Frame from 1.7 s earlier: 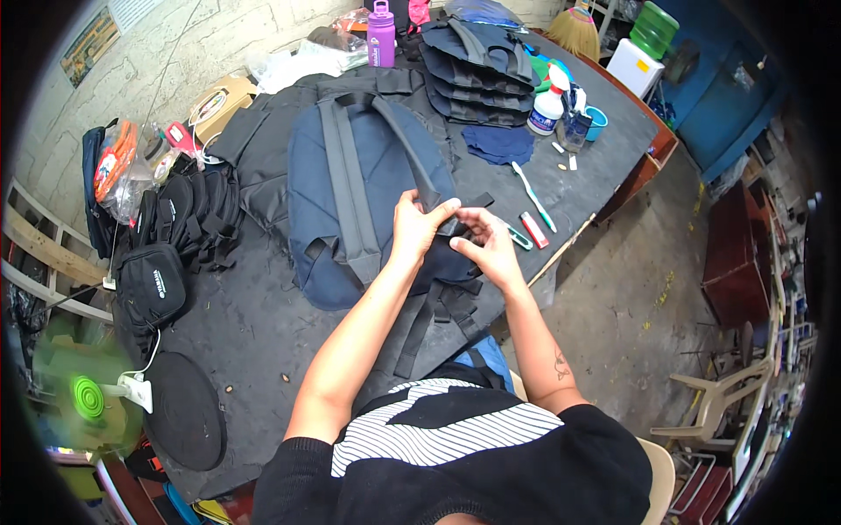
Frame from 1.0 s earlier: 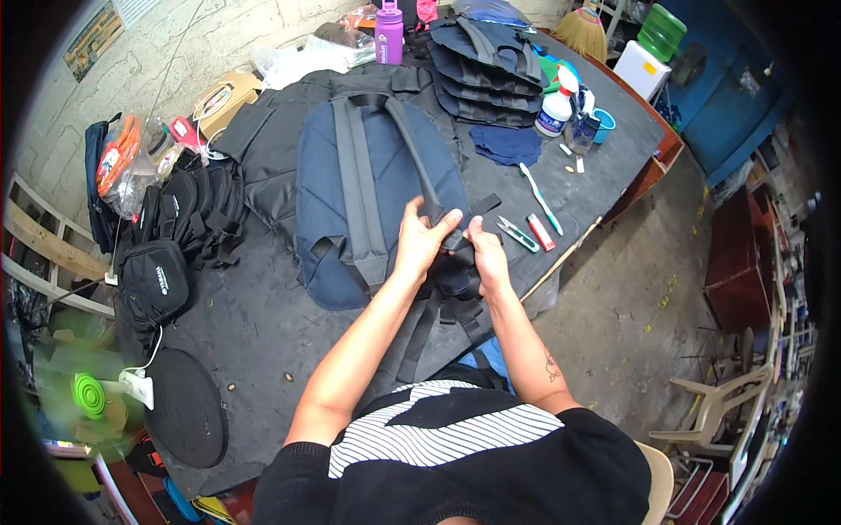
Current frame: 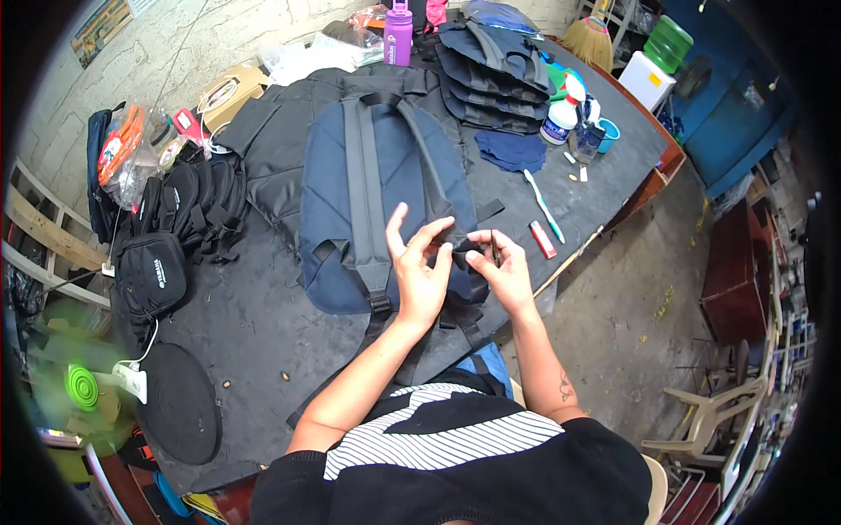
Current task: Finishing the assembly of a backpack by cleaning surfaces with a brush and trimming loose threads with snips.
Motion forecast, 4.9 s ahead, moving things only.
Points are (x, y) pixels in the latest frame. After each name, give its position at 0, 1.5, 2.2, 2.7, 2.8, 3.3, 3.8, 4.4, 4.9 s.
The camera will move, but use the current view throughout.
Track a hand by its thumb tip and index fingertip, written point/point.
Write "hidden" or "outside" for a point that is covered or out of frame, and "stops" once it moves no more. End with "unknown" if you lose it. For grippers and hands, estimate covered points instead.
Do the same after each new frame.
green thread snips: (481, 247) (473, 251) (519, 236) (514, 254) stops
red lighter: (543, 239) (543, 239) (539, 234) (536, 231) (539, 223) (456, 211) (453, 209) (468, 232) (439, 234)
left hand: (449, 247)/(447, 224) (445, 250)/(443, 245) (429, 231)/(425, 214) (435, 202)/(461, 197) (434, 192)/(463, 193) (429, 178)/(449, 173) (427, 184)/(447, 179) (389, 223)/(354, 205) (407, 215)/(420, 195)
right hand: (469, 255)/(469, 238) (473, 258)/(479, 246) (508, 240)/(521, 228) (538, 234)/(548, 225) (535, 227)/(541, 222) (438, 210)/(454, 211) (436, 211)/(448, 211) (472, 201)/(455, 211) (426, 231)/(434, 229)

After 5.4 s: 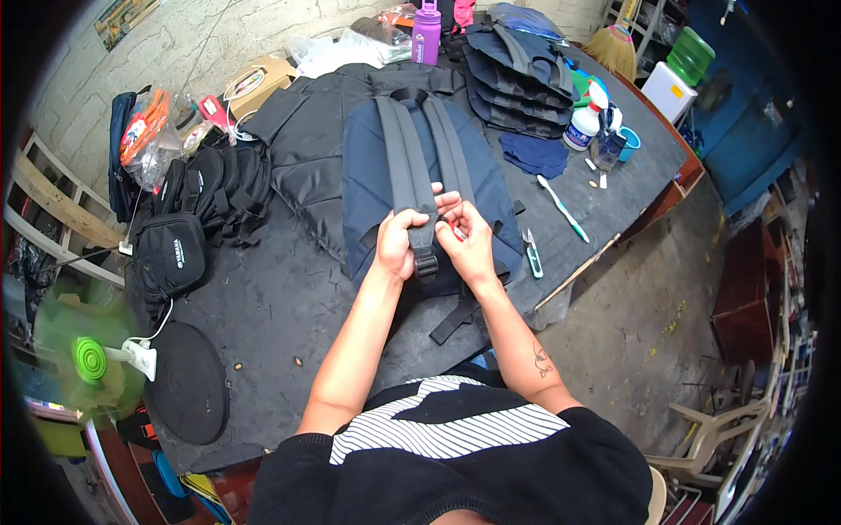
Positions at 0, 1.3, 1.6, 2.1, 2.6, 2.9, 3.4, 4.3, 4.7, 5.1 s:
green thread snips: (532, 253) (532, 253) (532, 253) (532, 253) (532, 253) (532, 253) (545, 243) (458, 242) stops
red lighter: (457, 231) (463, 245) (472, 237) (474, 234) (475, 244) (543, 232) (549, 227) stops
left hand: (420, 217)/(437, 187) (431, 178)/(444, 189) (433, 172)/(419, 173) (417, 179)/(390, 170) (437, 236)/(439, 223) (421, 239)/(424, 236) (427, 237)/(427, 223) (423, 235)/(424, 232) stops
right hand: (438, 225)/(448, 223) (439, 244)/(449, 229) (448, 242)/(447, 229) (450, 239)/(450, 226) (463, 232)/(461, 224) (532, 236)/(552, 220) (554, 243)/(554, 239) (463, 253)/(469, 239) stops

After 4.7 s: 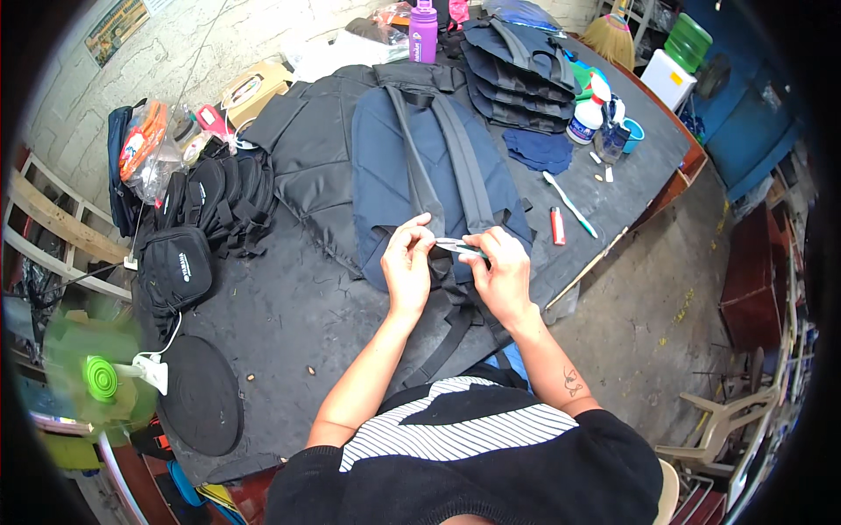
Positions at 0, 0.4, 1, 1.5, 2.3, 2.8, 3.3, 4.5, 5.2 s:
navy backpack with gray straps: (438, 190) (436, 191) (436, 191) (438, 189) (414, 204) stops
green thread snips: (463, 248) (467, 248) (463, 250) (558, 236) (563, 229) (563, 229) (563, 229) (565, 225) (570, 221)
white and teal toothbrush: (570, 205) (570, 205) (570, 205) (570, 205) (570, 205) (570, 205) (570, 205) (570, 205) (587, 177)
left hand: (430, 236)/(432, 236) (432, 240)/(434, 235) (433, 243)/(436, 242) (391, 245)/(377, 239) (346, 274)/(344, 259) (405, 272)/(391, 239) (403, 273)/(393, 242) (392, 268)/(389, 243) (387, 274)/(385, 248)
right hand: (468, 255)/(472, 242) (474, 257)/(478, 243) (467, 255)/(472, 242) (542, 243)/(567, 219) (500, 234)/(507, 233) (478, 281)/(481, 271) (570, 237)/(579, 224) (574, 235)/(575, 231) (601, 199)/(604, 197)

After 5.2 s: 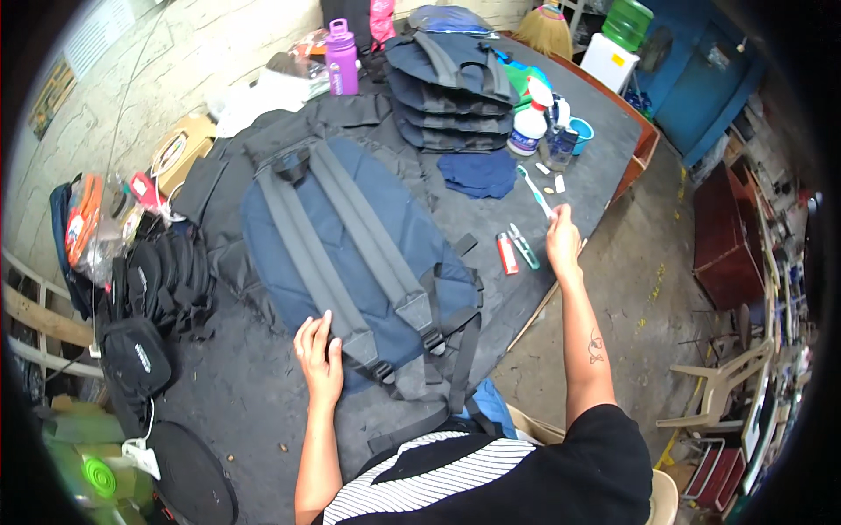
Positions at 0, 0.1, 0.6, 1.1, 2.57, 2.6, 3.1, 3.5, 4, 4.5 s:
white and teal toothbrush: (539, 196) (571, 167) (595, 135) (597, 144) (488, 178) (479, 172) (381, 270) (371, 264) (427, 322) (421, 331)
left hand: (336, 341)/(328, 316) (335, 342)/(327, 317) (332, 352)/(323, 328) (335, 350)/(326, 325) (322, 243)/(316, 220) (320, 244)/(315, 220) (324, 251)/(324, 231) (328, 253)/(329, 232) (324, 254)/(327, 234) (332, 251)/(328, 234)
right hand: (556, 215)/(560, 212) (582, 194)/(585, 187) (604, 129)/(603, 128) (604, 155)/(605, 148) (508, 192)/(501, 178) (499, 195)/(491, 179) (413, 277)/(406, 269) (405, 274)/(399, 264) (461, 326)/(449, 318) (463, 323)/(453, 314)

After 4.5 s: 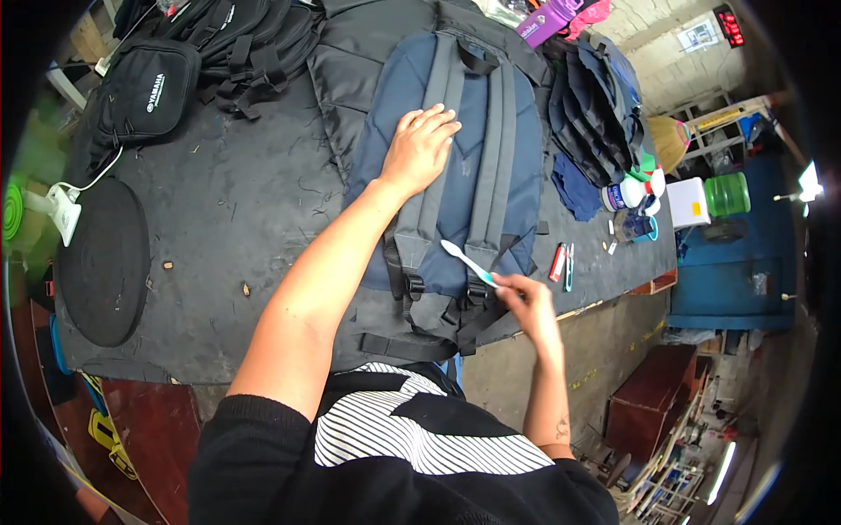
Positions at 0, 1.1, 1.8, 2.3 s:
white and teal toothbrush: (474, 268) (413, 152) (433, 97) (436, 88)
left hand: (449, 142)/(458, 126) (496, 208)/(509, 172) (490, 214)/(487, 180) (497, 207)/(499, 173)
right hand: (505, 288)/(501, 274) (452, 177)/(447, 160) (452, 109)/(445, 103) (450, 112)/(447, 107)

